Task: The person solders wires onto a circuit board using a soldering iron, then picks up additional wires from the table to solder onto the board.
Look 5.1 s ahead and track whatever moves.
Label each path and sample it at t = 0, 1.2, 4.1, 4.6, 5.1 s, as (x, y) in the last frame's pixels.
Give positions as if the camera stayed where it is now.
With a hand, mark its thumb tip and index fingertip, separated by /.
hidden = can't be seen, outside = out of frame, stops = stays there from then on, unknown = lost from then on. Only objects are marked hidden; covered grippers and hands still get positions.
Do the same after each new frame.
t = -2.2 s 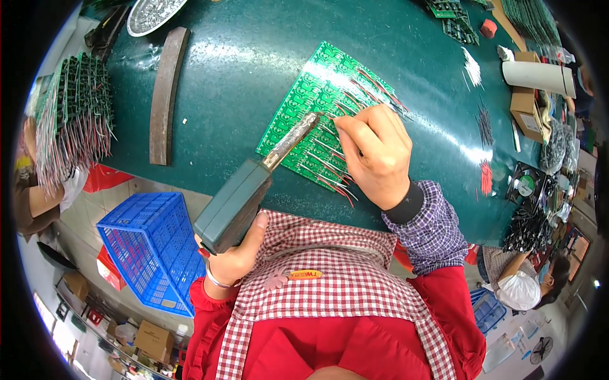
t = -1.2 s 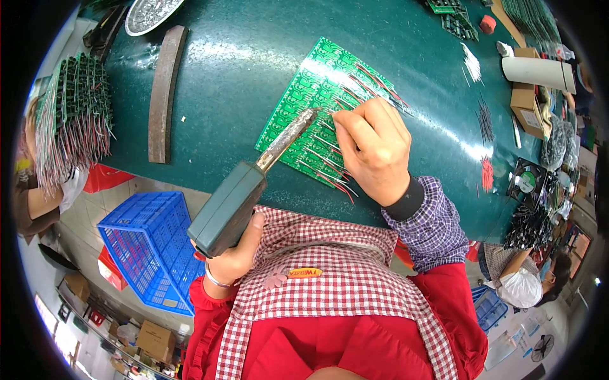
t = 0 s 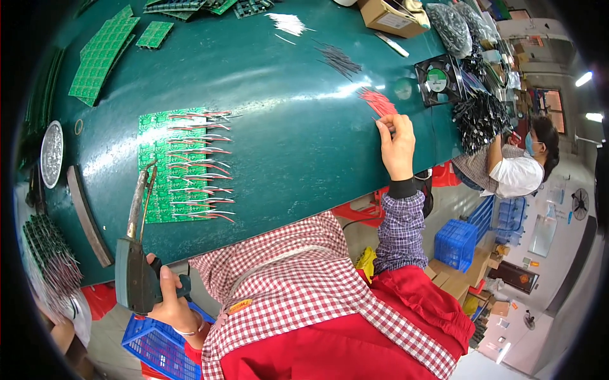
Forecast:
dark green soldering gun: (132, 255) (150, 259) (170, 262) stops
small bunch of red wires: (384, 115) (209, 147) hidden (185, 177) (185, 177)
left hand: (163, 268)/(143, 256) (180, 277)/(153, 264) (191, 278)/(183, 272) stops
right hand: (381, 123)/(385, 121) (231, 147)/(222, 144) unknown

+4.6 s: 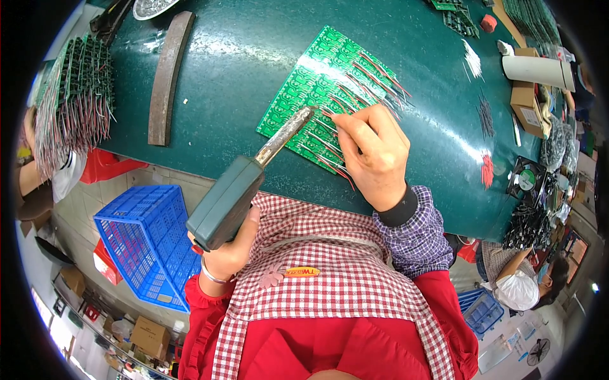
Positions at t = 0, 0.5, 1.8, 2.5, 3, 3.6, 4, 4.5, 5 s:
dark green soldering gun: (239, 181) (241, 181) (236, 182) (221, 182) (235, 195) (242, 192) (239, 193) (243, 192) (238, 194)
small bunch of red wires: (331, 115) (331, 115) hidden (348, 124) (323, 125) (322, 124) (321, 124) (321, 124) hidden
left hand: (255, 213)/(248, 203) (256, 213)/(249, 200) (255, 215)/(247, 202) (241, 214)/(228, 188) (251, 222)/(243, 208) (254, 220)/(247, 210) (252, 222)/(244, 208) stops

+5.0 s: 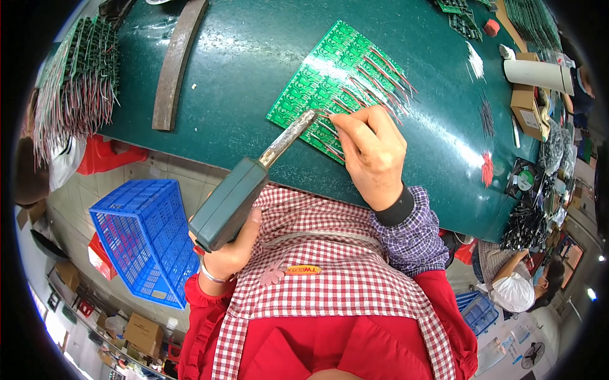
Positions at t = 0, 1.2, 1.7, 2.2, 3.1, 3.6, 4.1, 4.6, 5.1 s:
dark green soldering gun: (242, 183) (238, 189) (243, 190) (237, 192) (231, 191) (234, 199) stops
small bunch of red wires: hidden (326, 126) (326, 126) (325, 126) (346, 143) (312, 137) stops
left hand: (253, 214)/(246, 199) (252, 220)/(245, 207) (257, 222)/(249, 210) (251, 223)/(243, 208) (250, 222)/(241, 211) (250, 229)/(243, 218) (254, 230)/(247, 222) (248, 230)/(240, 215) (250, 231)/(242, 219)

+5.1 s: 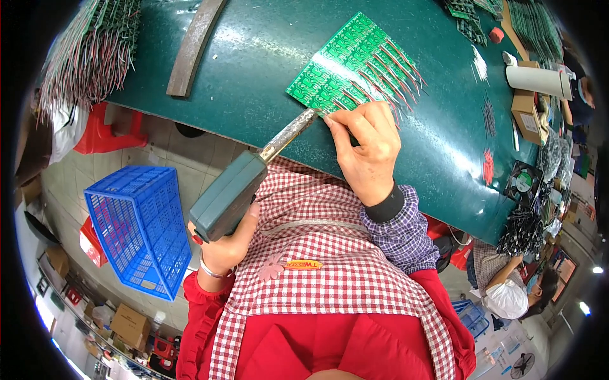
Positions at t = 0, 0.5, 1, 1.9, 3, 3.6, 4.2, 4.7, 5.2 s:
dark green soldering gun: (241, 176) (243, 174) (237, 175) (168, 47) hidden (234, 17) (266, 51) (269, 75) (278, 78)
small bunch of red wires: (324, 115) (324, 114) (325, 114) (348, 135) hidden hidden hidden hidden hidden
small bunch of white wires: hidden hidden hidden hidden (478, 79) (478, 70) (373, 36) stops
left hand: (254, 209)/(247, 196) (259, 207)/(251, 198) (252, 208)/(244, 193) (204, 95)/(174, 64) unknown
right hand: (335, 120)/(339, 118) (335, 119)/(339, 117) (333, 122)/(338, 120) (364, 138)/(367, 134) (478, 87)/(483, 86) (480, 75)/(481, 72) (383, 50)/(385, 40) (383, 58)/(383, 42) (383, 58)/(384, 43)

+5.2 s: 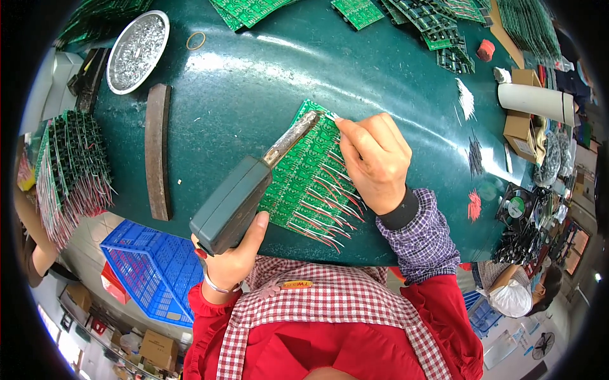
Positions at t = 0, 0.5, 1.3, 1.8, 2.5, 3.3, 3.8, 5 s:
dark green soldering gun: (245, 183) (240, 188) (234, 188) (236, 193) (238, 195) (240, 197) (237, 199) (237, 207)
small bunch of white wires: (334, 118) (334, 117) (352, 129) (326, 128) (326, 128) (326, 128) hidden (321, 139)
right hand: (348, 135)/(345, 124) (347, 134)/(345, 126) (363, 146)/(363, 134) (341, 143)/(337, 134) stops

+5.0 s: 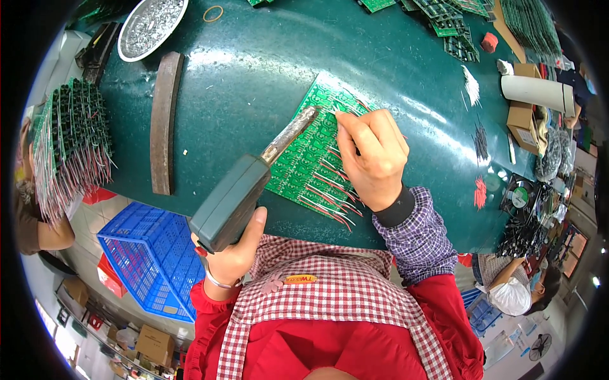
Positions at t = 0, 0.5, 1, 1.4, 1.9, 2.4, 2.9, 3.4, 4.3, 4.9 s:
dark green soldering gun: (244, 181) (247, 180) (242, 183) (241, 181) (235, 184) (240, 190) (244, 192) (236, 196) (232, 198) (238, 203)
small bunch of white wires: (334, 112) (334, 112) (335, 111) (335, 111) (331, 129) (329, 128) (327, 127) (326, 127) (325, 137) (321, 136)
left hand: (258, 210)/(251, 202) (260, 210)/(253, 202) (255, 213)/(244, 196) (258, 212)/(248, 201) (253, 216)/(240, 203) (255, 219)/(246, 210) (257, 221)/(248, 209) (253, 225)/(240, 209) (250, 226)/(239, 215) (253, 231)/(244, 222)

